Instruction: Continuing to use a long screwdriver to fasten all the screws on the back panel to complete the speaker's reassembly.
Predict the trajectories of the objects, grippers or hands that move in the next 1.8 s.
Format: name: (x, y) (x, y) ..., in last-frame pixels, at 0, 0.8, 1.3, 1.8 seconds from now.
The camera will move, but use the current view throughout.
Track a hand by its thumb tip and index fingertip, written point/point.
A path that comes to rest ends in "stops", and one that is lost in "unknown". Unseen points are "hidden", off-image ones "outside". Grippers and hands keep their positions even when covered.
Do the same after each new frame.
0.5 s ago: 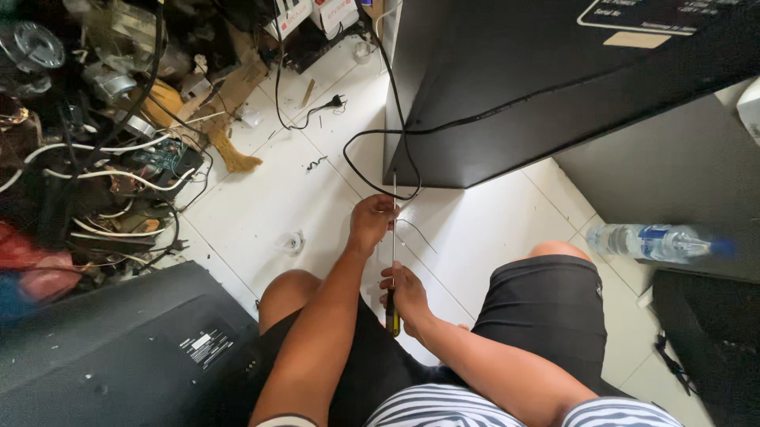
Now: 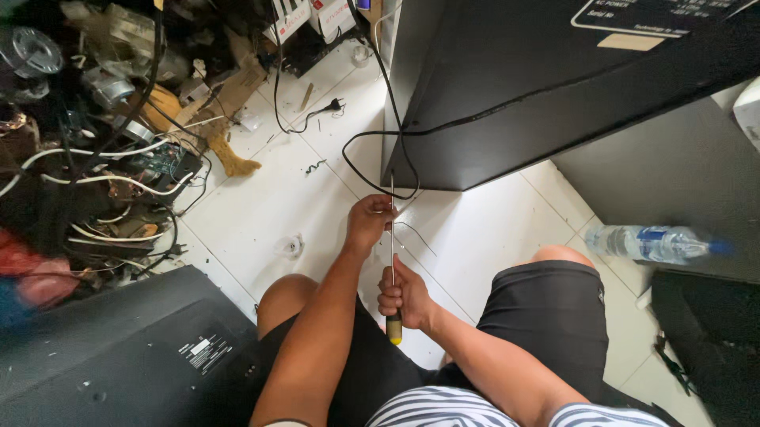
long screwdriver with black and yellow handle: (393, 261) (392, 259) (393, 260) (420, 276)
left hand: (399, 218)/(393, 206) (402, 220)/(394, 205) (398, 219)/(388, 206) (283, 246)/(285, 241)
right hand: (396, 260)/(388, 290) (398, 262)/(383, 289) (396, 263)/(385, 294) (414, 281)/(422, 301)

